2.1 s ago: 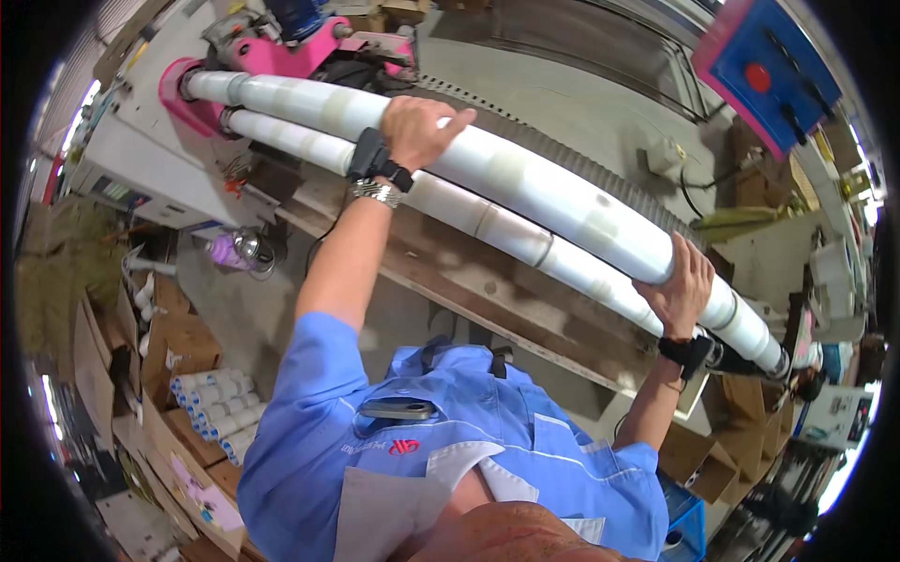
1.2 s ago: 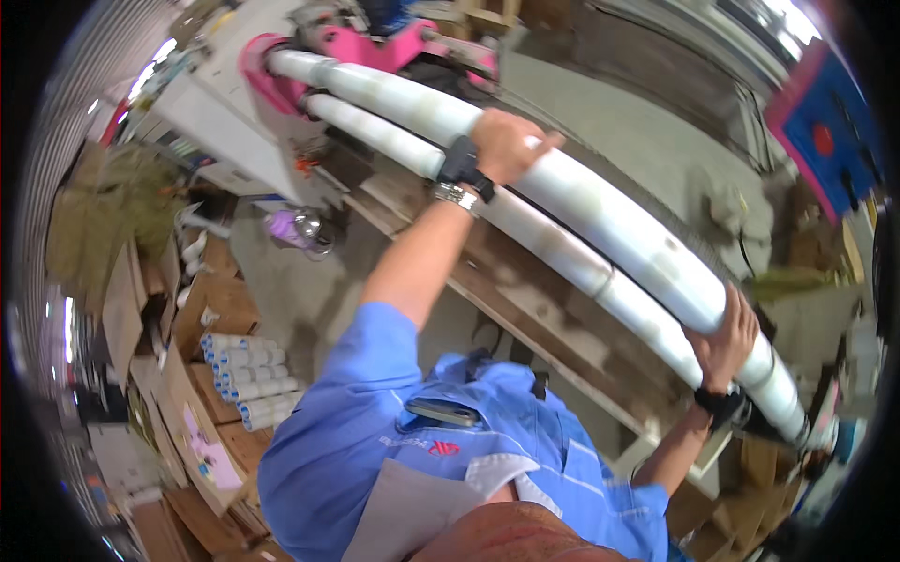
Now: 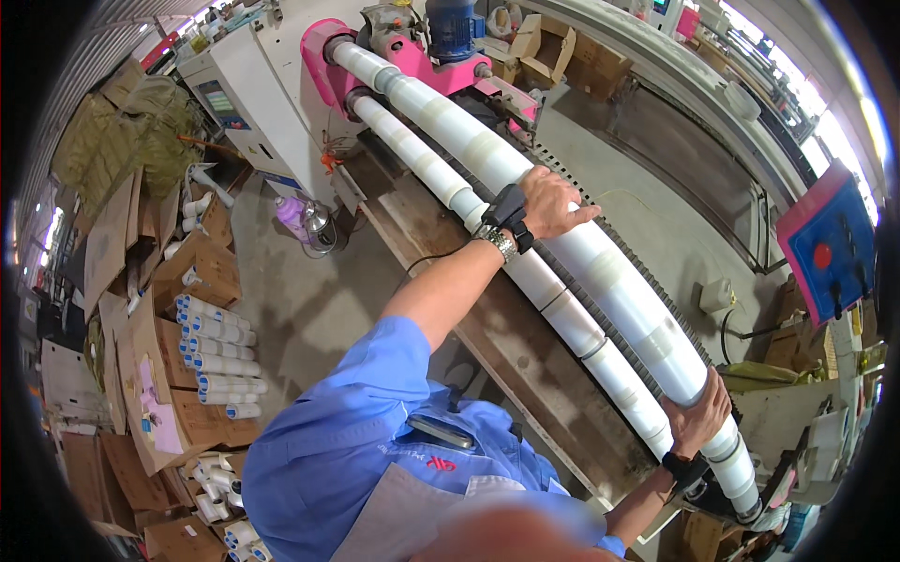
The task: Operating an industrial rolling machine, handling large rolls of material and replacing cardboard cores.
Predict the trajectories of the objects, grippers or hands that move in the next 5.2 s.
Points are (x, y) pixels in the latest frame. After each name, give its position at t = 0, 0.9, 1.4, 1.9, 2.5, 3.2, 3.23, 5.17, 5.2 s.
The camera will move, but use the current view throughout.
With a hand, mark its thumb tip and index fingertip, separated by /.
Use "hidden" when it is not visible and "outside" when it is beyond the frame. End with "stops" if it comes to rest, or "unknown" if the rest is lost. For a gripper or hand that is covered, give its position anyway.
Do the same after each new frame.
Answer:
row of cut white tape rolls: (577, 242) (575, 245) (590, 267) (590, 266) (640, 317) (621, 321) (618, 327) hidden hidden
left hand: (596, 214)/(571, 207) (596, 216)/(573, 207) (560, 243)/(559, 199) (433, 153)/(446, 163) (437, 128)/(445, 127) (459, 133)/(471, 138) (459, 133)/(473, 139) outside outside
right hand: (672, 401)/(715, 368) (674, 397)/(717, 368) (665, 397)/(709, 378) (660, 423)/(705, 421) (643, 412)/(691, 388) (692, 485)/(686, 478) (698, 494)/(692, 482) outside outside

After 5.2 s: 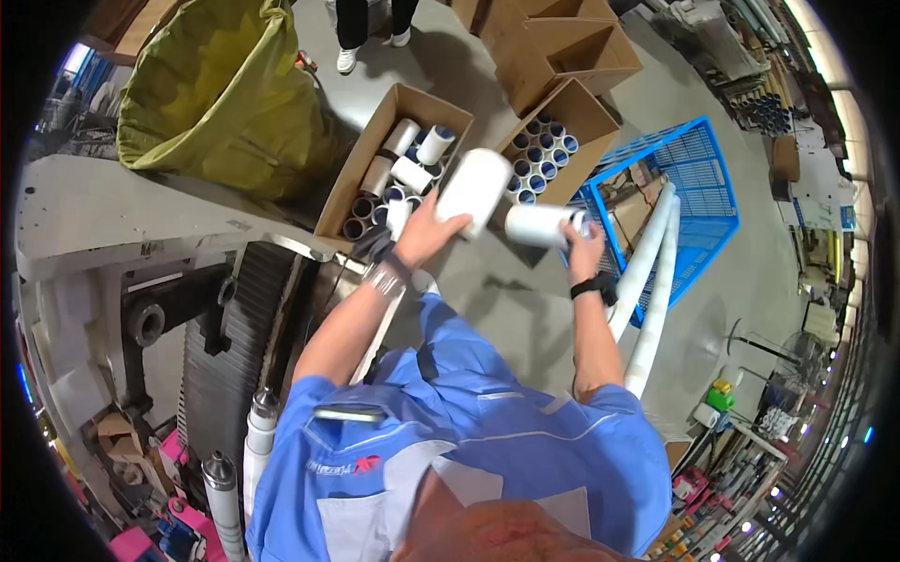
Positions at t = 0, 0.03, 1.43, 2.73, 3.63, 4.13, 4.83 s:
row of cut white tape rolls: hidden hidden (265, 471) (317, 294) hidden hidden hidden
left hand: (463, 218)/(438, 190) (480, 202)/(450, 172) (303, 544)/(311, 535) (274, 412)/(271, 394) (355, 287)/(339, 274) (443, 460)/(448, 458) (438, 515)/(440, 509)
right hand: (556, 226)/(580, 221) (569, 216)/(589, 213) (263, 353)/(272, 345) (423, 109)/(433, 89) (360, 108)/(321, 128) (346, 331)/(349, 332) outside

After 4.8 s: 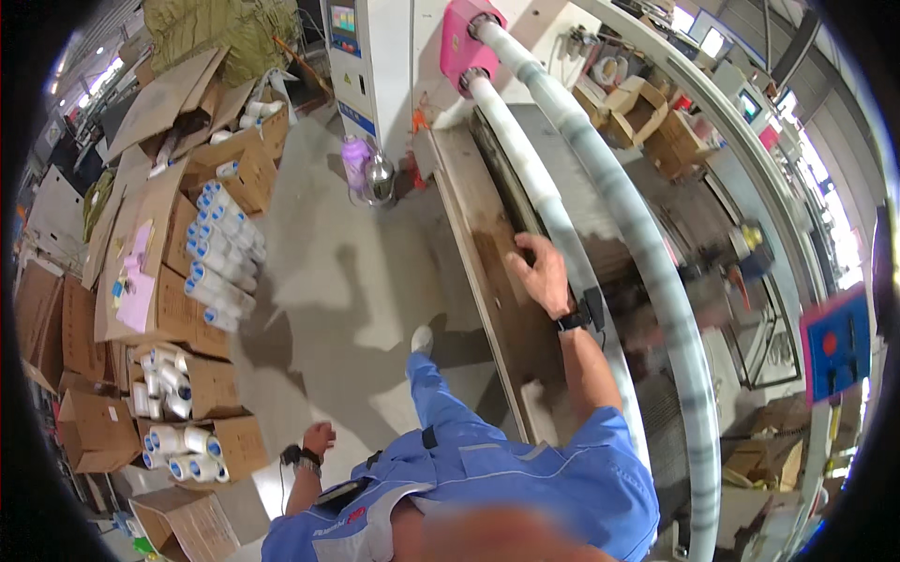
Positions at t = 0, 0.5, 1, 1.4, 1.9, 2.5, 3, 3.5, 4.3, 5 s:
white tape rolls with cardboard core end: (506, 49) (486, 29) (506, 35) (544, 66) (623, 130) (734, 449) outside hidden hidden hidden
white tape rolls with cardboard core end: (513, 140) (513, 140) (513, 140) (511, 159) (572, 323) (614, 439) (587, 449) (626, 524) hidden hidden
left hand: (328, 424)/(330, 426) (339, 365)/(333, 369) (423, 146)/(428, 150) (480, 94)/(490, 103) (546, 235)/(548, 246) (590, 318)/(592, 333) (580, 296)/(574, 303) (623, 417)/(621, 419) outside outside
right hand: (512, 258)/(521, 239) (498, 70)/(511, 47) (478, 44)/(502, 48) (529, 109)/(553, 97) (569, 163)/(588, 144) (666, 366)/(691, 353) outside outside outside outside

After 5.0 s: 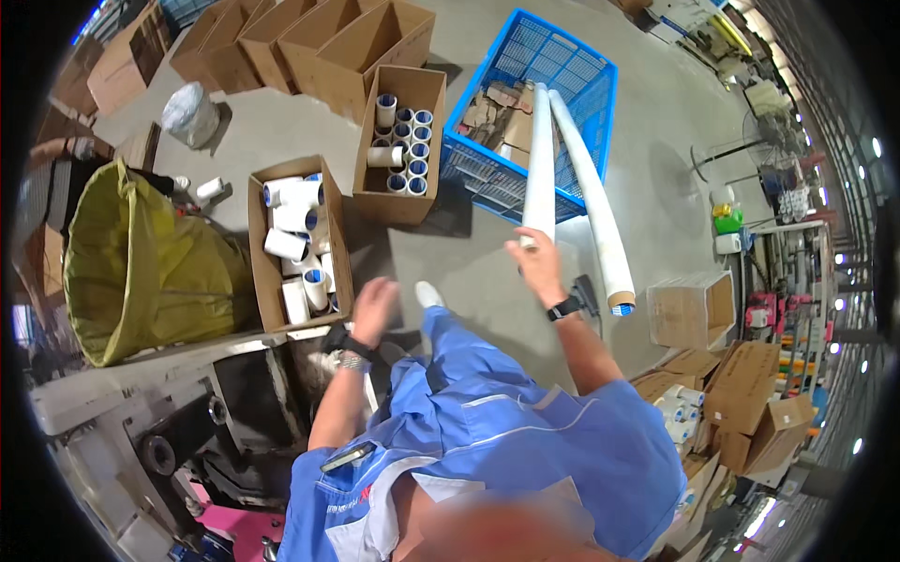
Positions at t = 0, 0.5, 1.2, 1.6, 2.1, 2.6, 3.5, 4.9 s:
long white tape log: (540, 171) (531, 182) (404, 305) (330, 315) (239, 330) (203, 325) (196, 372) outside
left hand: (392, 286)/(388, 281) (538, 265)/(504, 237) (362, 499)/(314, 473) (277, 499)/(264, 479) (297, 554)/(274, 529) (272, 527)/(254, 498) outside/(289, 553) outside
right hand: (509, 247)/(517, 236) (530, 236)/(511, 241) (477, 168)/(455, 178) (451, 153)/(412, 164) (247, 151)/(233, 165) (191, 191)/(182, 205) (335, 515)/(323, 509) (399, 346)/(389, 318)

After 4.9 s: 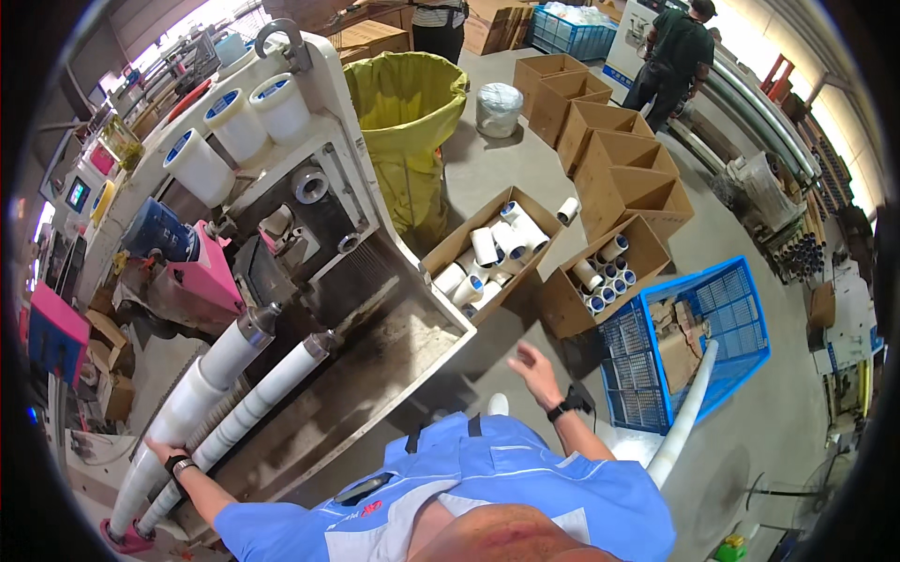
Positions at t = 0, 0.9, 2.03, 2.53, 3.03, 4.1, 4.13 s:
long white tape log: (172, 424) hidden (146, 452) stops
long white tape log: (685, 417) (684, 426) (653, 354) (531, 378) (526, 302) (480, 230) (480, 230)
left hand: (143, 436)/(159, 425) (442, 378)/(441, 381) (644, 378)/(640, 335) (416, 387)/(394, 365) (349, 335)/(361, 324) (328, 332)/(349, 334) (326, 335)/(346, 336)
right hand: (508, 361)/(517, 344) (652, 449)/(660, 456) (675, 360)/(648, 347) (642, 349)/(623, 346) (634, 272)/(616, 267) (486, 225)/(478, 228) (484, 225)/(477, 228)

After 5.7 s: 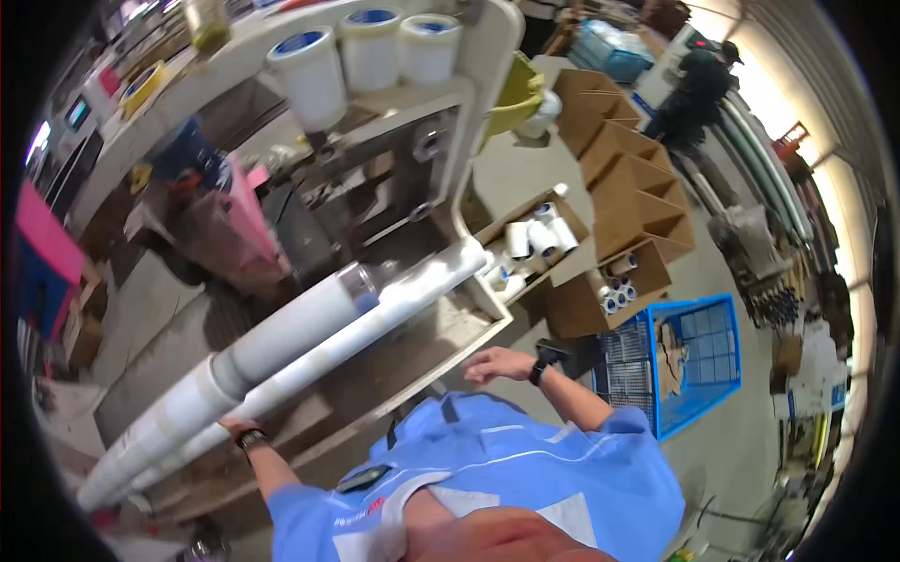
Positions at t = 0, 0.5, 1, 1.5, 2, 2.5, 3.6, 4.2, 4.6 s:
long white tape log: (316, 362) (311, 370) (266, 392) (229, 409) (172, 461) stops
left hand: (226, 403)/(227, 394) (234, 396)/(231, 393) (182, 430)/(193, 423) (182, 411)/(198, 416) (231, 456)/(229, 448) (61, 342)/(50, 326) (67, 305)/(51, 278) (69, 313)/(52, 286) (77, 316)/(54, 287)
right hand: (476, 362)/(469, 356) (404, 295)/(368, 301) (285, 346)/(268, 333) (252, 353)/(245, 334) (295, 346)/(282, 348) (342, 382)/(338, 382) (396, 419)/(396, 419) (418, 436)/(418, 437) (422, 439)/(422, 438)

